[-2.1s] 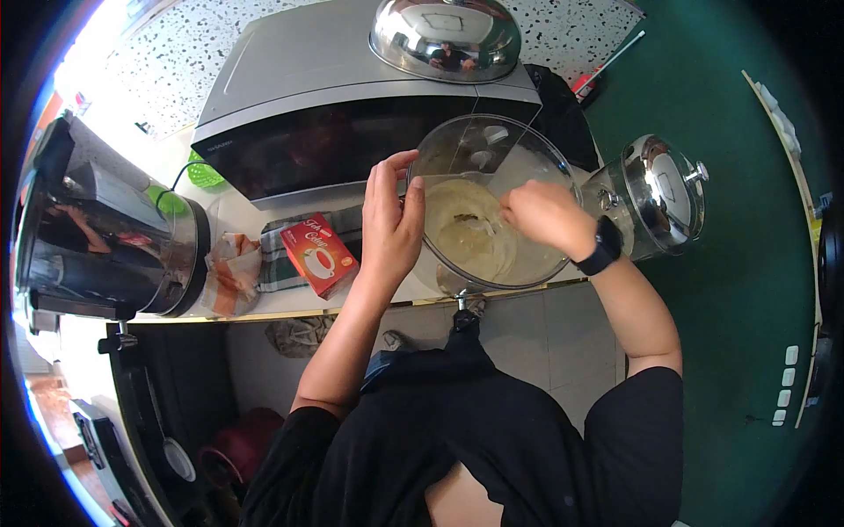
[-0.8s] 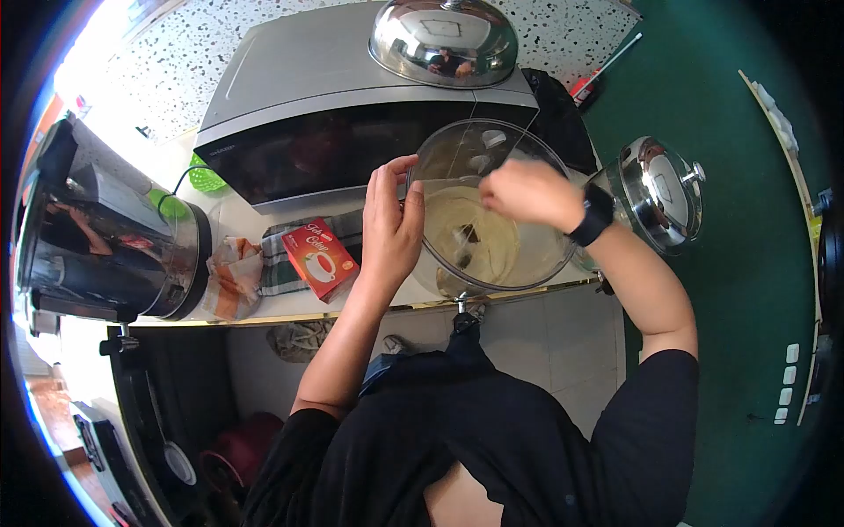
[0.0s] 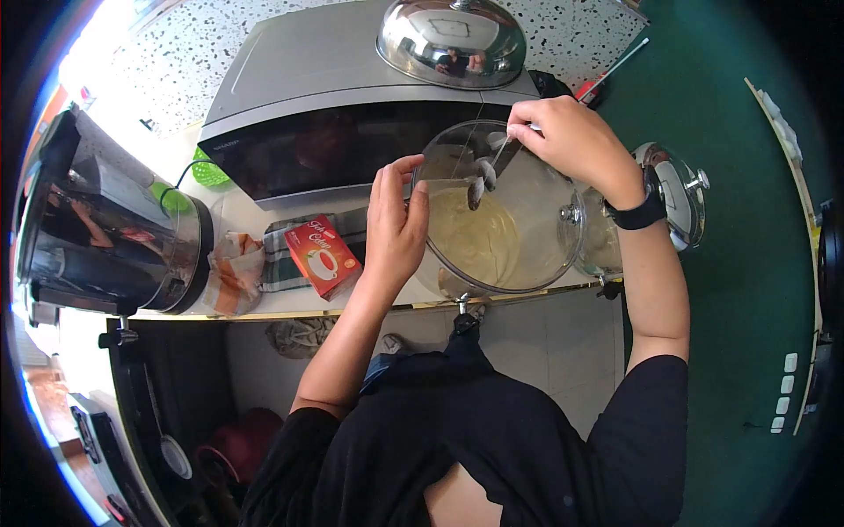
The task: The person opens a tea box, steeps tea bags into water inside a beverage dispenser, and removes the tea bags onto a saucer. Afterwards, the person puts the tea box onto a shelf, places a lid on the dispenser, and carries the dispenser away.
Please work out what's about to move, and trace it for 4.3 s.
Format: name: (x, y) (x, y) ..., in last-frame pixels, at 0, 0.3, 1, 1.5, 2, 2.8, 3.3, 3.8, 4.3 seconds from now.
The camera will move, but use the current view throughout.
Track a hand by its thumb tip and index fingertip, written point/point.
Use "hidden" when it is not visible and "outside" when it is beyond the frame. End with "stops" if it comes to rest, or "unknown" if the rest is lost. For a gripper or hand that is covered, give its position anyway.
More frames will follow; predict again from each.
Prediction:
bunch of tea bags on strings: (481, 182) (458, 216) (457, 226) (489, 254) (493, 233) (471, 219) (465, 198) (448, 212) (484, 225)
right hand: (510, 138)/(515, 135) (486, 188)/(491, 184) (500, 199)/(502, 194) (522, 218)/(526, 213) (556, 175)/(558, 171) (506, 163)/(508, 159) (494, 132)/(501, 131) (476, 157)/(479, 152) (503, 192)/(506, 189)

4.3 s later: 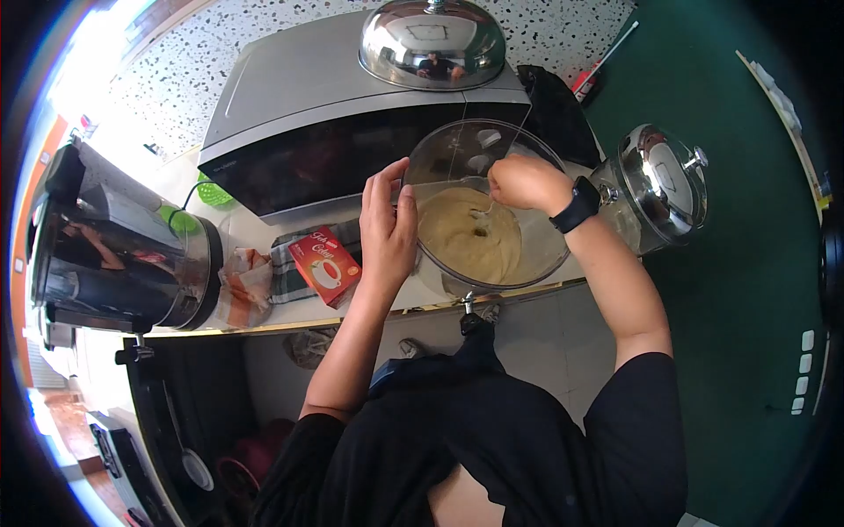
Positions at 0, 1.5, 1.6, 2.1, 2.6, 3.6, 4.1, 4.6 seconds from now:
bunch of tea bags on strings: (480, 224) (462, 247) (448, 246) (449, 224) (469, 215) (456, 236) (478, 234) (475, 220)
left hand: (405, 189)/(404, 164) (417, 211)/(396, 172) stops
right hand: (496, 190)/(500, 186) (490, 210)/(492, 203) (491, 184)/(496, 176) (485, 192)/(489, 186) (510, 163)/(514, 158) (498, 212)/(501, 207) (514, 179)/(521, 173) (519, 165)/(525, 157)

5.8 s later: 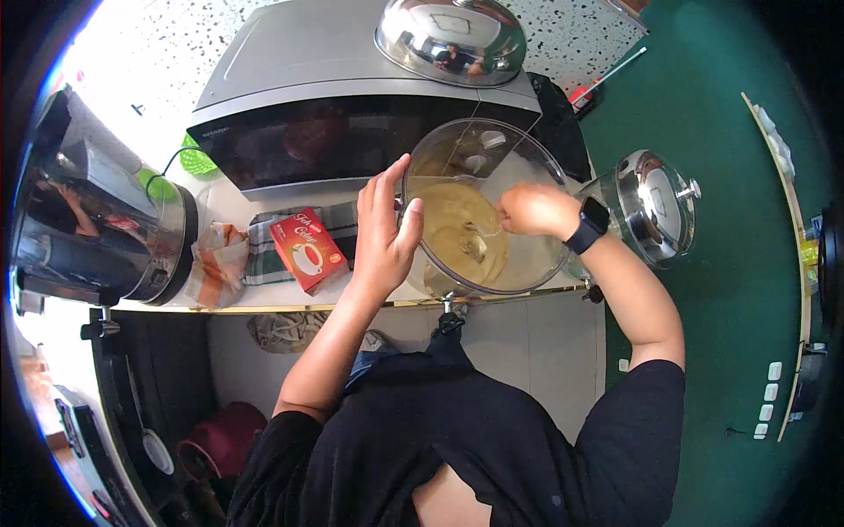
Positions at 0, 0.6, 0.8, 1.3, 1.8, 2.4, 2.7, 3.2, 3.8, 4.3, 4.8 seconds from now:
bunch of tea bags on strings: (472, 242) (434, 239) (431, 232) (476, 224) (453, 207) (482, 228) (469, 256) (447, 218) (469, 214) (471, 227) (457, 253)
right hand: (505, 218)/(507, 213) (481, 210)/(484, 207) (481, 202)/(482, 198) (511, 196)/(515, 191) (521, 167)/(525, 163) (523, 161)/(529, 158) (499, 226)/(501, 223) (496, 196)/(497, 192) (521, 168)/(524, 163) (518, 181)/(521, 176) (497, 228)/(499, 226)

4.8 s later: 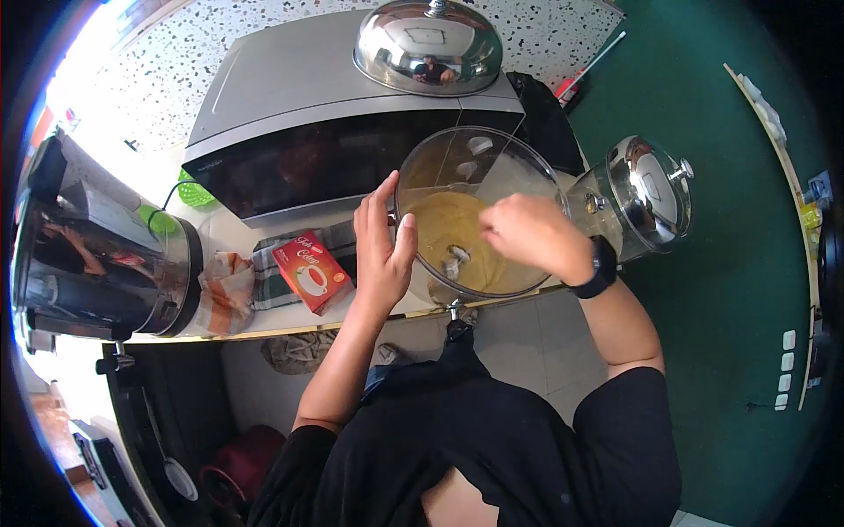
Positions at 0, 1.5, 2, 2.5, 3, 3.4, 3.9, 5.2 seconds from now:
bunch of tea bags on strings: (455, 261) (458, 241) (488, 249) (465, 232) (453, 278) (460, 249) hidden (471, 267)
left hand: (410, 219)/(393, 177) (419, 212)/(377, 187) (411, 230)/(393, 202) (413, 232)/(395, 199) (415, 234)/(394, 205) (417, 236)/(393, 206) (420, 242)/(386, 215) (418, 240)/(404, 199)
right hand: (492, 233)/(494, 230) (476, 196)/(475, 187) (478, 177)/(485, 168) (470, 174)/(469, 168) (462, 235)/(461, 222) (476, 177)/(476, 172) (479, 165)/(487, 168) (494, 203)/(491, 194)

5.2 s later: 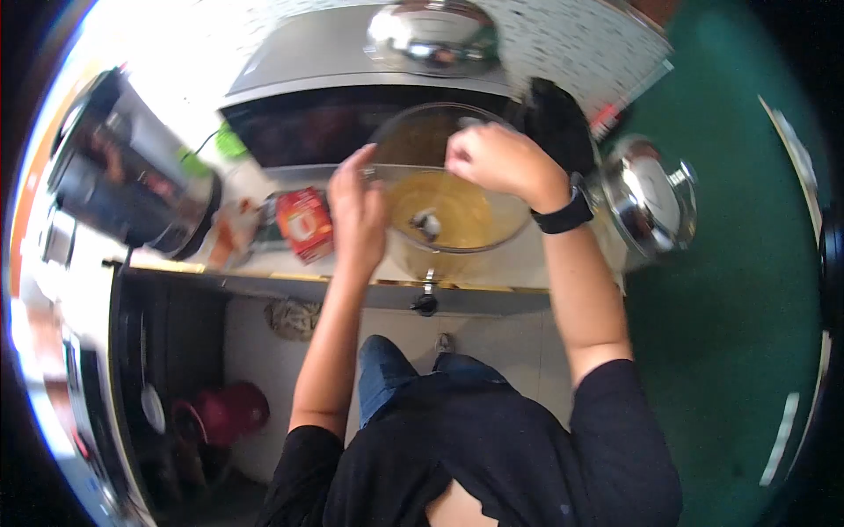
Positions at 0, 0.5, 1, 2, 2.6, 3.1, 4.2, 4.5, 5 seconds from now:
left hand: (375, 186)/(369, 149) (369, 156)/(379, 128) (377, 159)/(381, 128) (380, 225)/(352, 168) (401, 282)/(377, 235) (393, 419)/(375, 394) outside outside outside
right hand: (454, 165)/(457, 160) (468, 173)/(469, 177) (464, 185)/(465, 187) (457, 190)/(454, 191) (448, 202)/(445, 202) (458, 154)/(455, 159) (225, 383)/(224, 379) (222, 360)/(222, 354) (267, 292)/(268, 282)

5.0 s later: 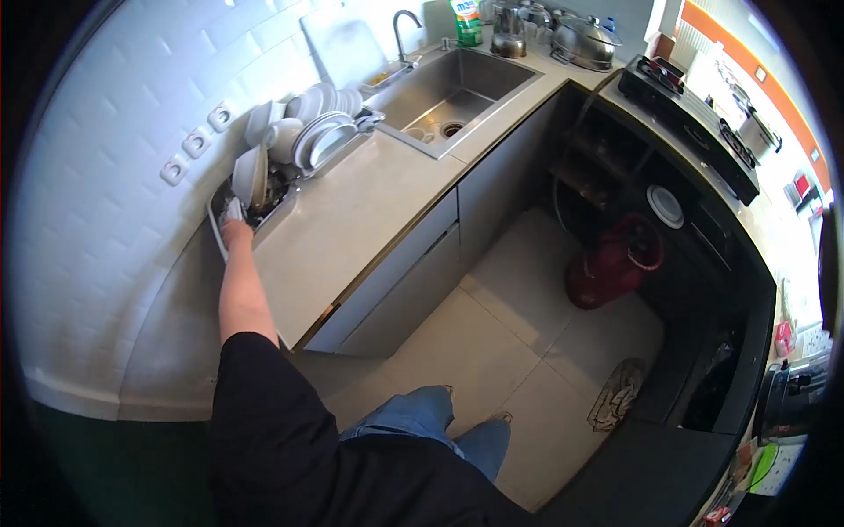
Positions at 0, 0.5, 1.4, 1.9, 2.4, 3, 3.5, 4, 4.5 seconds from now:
white saucer: (233, 213) (201, 190) outside outside outside outside hidden hidden hidden
left hand: (238, 223)/(228, 221) (198, 204)/(194, 206) outside/(677, 526) outside outside outside unknown

